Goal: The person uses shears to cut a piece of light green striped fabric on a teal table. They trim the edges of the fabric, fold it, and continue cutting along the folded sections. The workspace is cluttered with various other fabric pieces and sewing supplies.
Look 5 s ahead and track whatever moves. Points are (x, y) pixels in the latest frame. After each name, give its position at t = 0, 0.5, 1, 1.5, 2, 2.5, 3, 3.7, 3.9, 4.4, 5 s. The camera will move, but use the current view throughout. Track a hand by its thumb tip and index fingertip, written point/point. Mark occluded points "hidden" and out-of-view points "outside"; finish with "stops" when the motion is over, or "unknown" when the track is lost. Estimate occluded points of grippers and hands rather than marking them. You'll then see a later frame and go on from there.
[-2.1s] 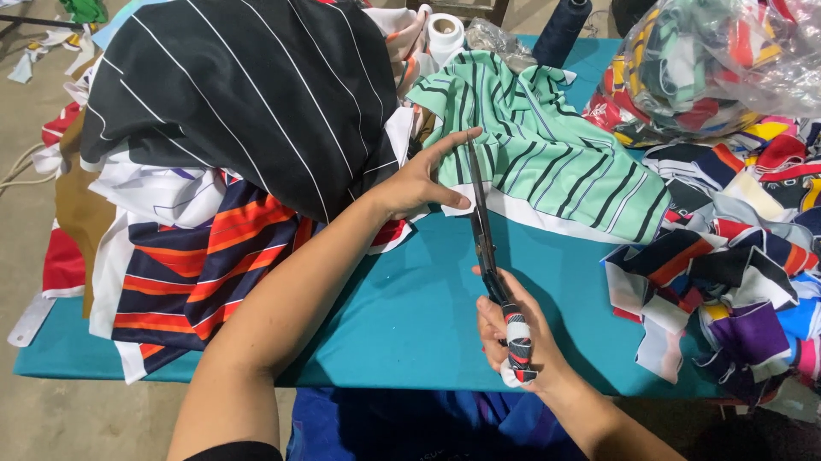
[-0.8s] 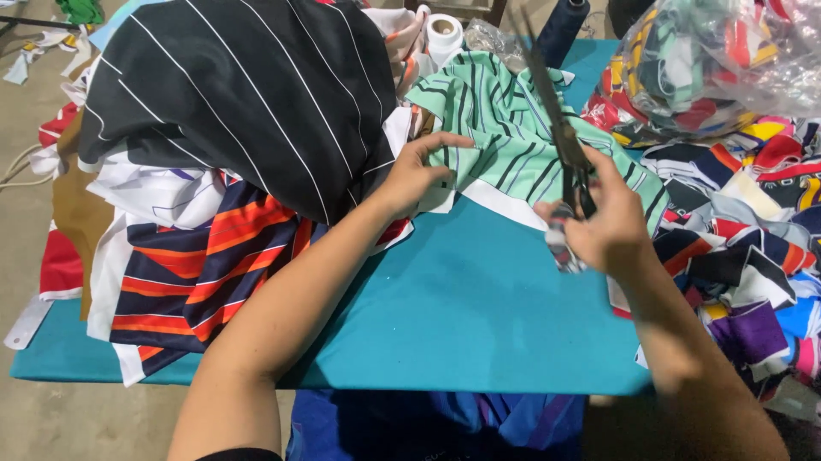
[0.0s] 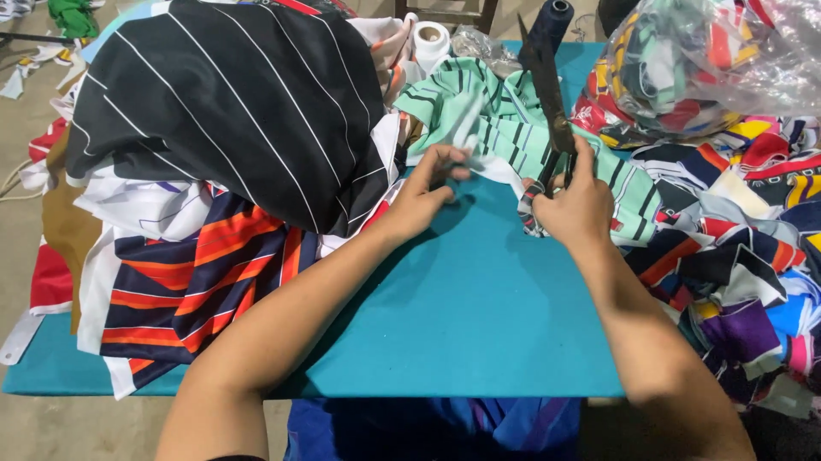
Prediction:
large black shears with cloth-wrapped handles: (559, 133) (601, 167) (571, 126) (574, 125) (520, 163) (527, 144) (571, 133) (518, 147) (527, 151) (557, 137) (553, 138)
light green striped fabric: (523, 147) (529, 148) (525, 151) (531, 149) (541, 150) (535, 155) (523, 162) (520, 176) (514, 178) (517, 173) (515, 169)
left hand: (451, 194)/(467, 157) (468, 212)/(497, 175) (448, 216)/(472, 204) (461, 217)/(503, 193) (497, 181)/(518, 173) (490, 186)/(512, 160) (470, 257)/(475, 239) (431, 175)/(412, 155) (421, 160)/(417, 150) (430, 188)/(414, 175) (467, 203)/(459, 169)
right hand: (549, 198)/(576, 138) (601, 228)/(626, 168) (544, 175)/(585, 128) (546, 180)/(583, 132) (510, 221)/(526, 157) (546, 213)/(548, 147) (566, 200)/(587, 139) (501, 206)/(529, 152) (511, 208)/(536, 154) (526, 192)/(567, 140) (524, 189)/(564, 141)

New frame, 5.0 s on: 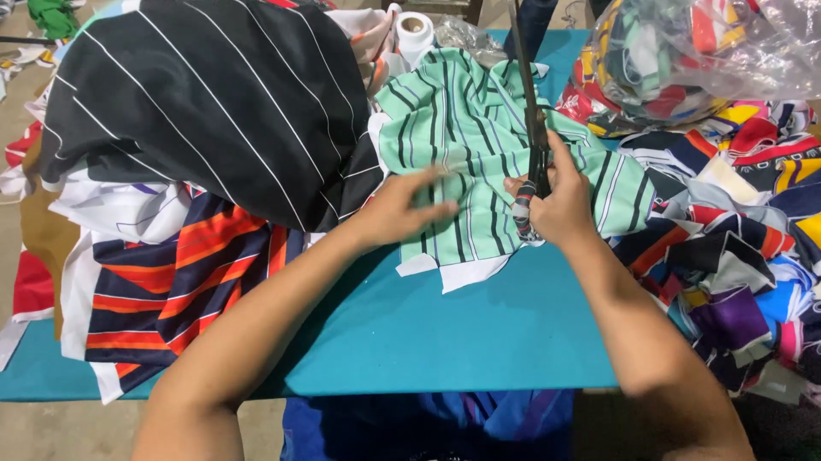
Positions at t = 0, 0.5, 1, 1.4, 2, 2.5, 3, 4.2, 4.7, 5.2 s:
large black shears with cloth-wrapped handles: (536, 131) (546, 130) (525, 141) (526, 145) (548, 123) (529, 164) (509, 227) (468, 272) stops
light green striped fabric: (498, 164) (499, 162) (498, 158) (497, 159) (501, 151) (504, 149) (514, 150) (509, 154) stops
left hand: (450, 199)/(442, 165) (446, 192)/(461, 169) (440, 185)/(458, 166) (429, 162)/(438, 119) (436, 178)/(453, 170) (426, 178)/(444, 154) (429, 173)/(434, 133) (426, 171)/(424, 122) (415, 153)/(430, 136) (422, 181)/(424, 123)
right hand: (508, 183)/(547, 134) (515, 180)/(545, 134) (542, 151)/(502, 151) (525, 187)/(513, 143) (517, 176)/(554, 133) (557, 186)/(512, 179) (562, 272)/(500, 233) (508, 324)/(463, 285) (514, 333)/(465, 292) (529, 330)/(466, 292)

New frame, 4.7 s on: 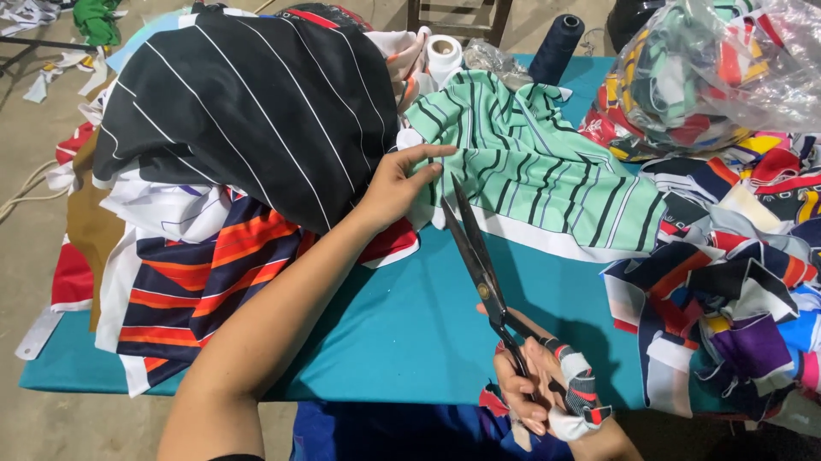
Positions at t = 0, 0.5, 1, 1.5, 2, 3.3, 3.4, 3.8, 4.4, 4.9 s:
large black shears with cloth-wrapped handles: (489, 291) (490, 288) (491, 276) (481, 276) (479, 277) (475, 281) (476, 281) (480, 281) (474, 282) (481, 279)
left hand: (440, 165)/(455, 150) (445, 192)/(450, 137) (453, 200)/(455, 139) (462, 204)/(458, 135) (462, 211)/(460, 137) (456, 190)/(463, 137) (454, 187)/(461, 136) (459, 214)/(468, 137) (454, 175)/(464, 141) (458, 215)/(470, 139)
right hand: (531, 346)/(483, 303) (546, 343)/(483, 302) (534, 336)/(486, 287) (476, 326)/(471, 283) (474, 331)/(472, 281) (463, 340)/(468, 289) stops

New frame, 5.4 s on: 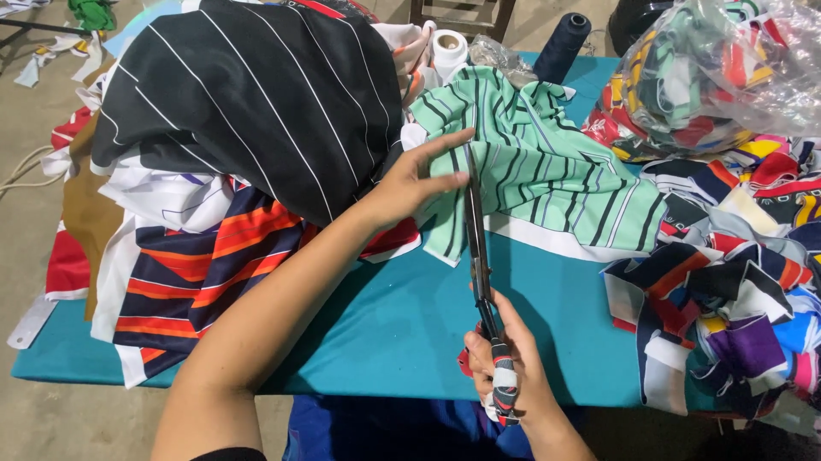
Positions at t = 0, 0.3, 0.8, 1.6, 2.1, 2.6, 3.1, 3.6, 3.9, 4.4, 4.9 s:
left hand: (464, 181)/(473, 131) (461, 186)/(471, 136) (465, 208)/(476, 133) (465, 207)/(476, 131) (463, 191)/(475, 132) (467, 193)/(478, 133) (465, 206)/(475, 129) (461, 176)/(471, 130) (465, 202)/(473, 126) (461, 166)/(470, 128) (463, 204)/(475, 127)

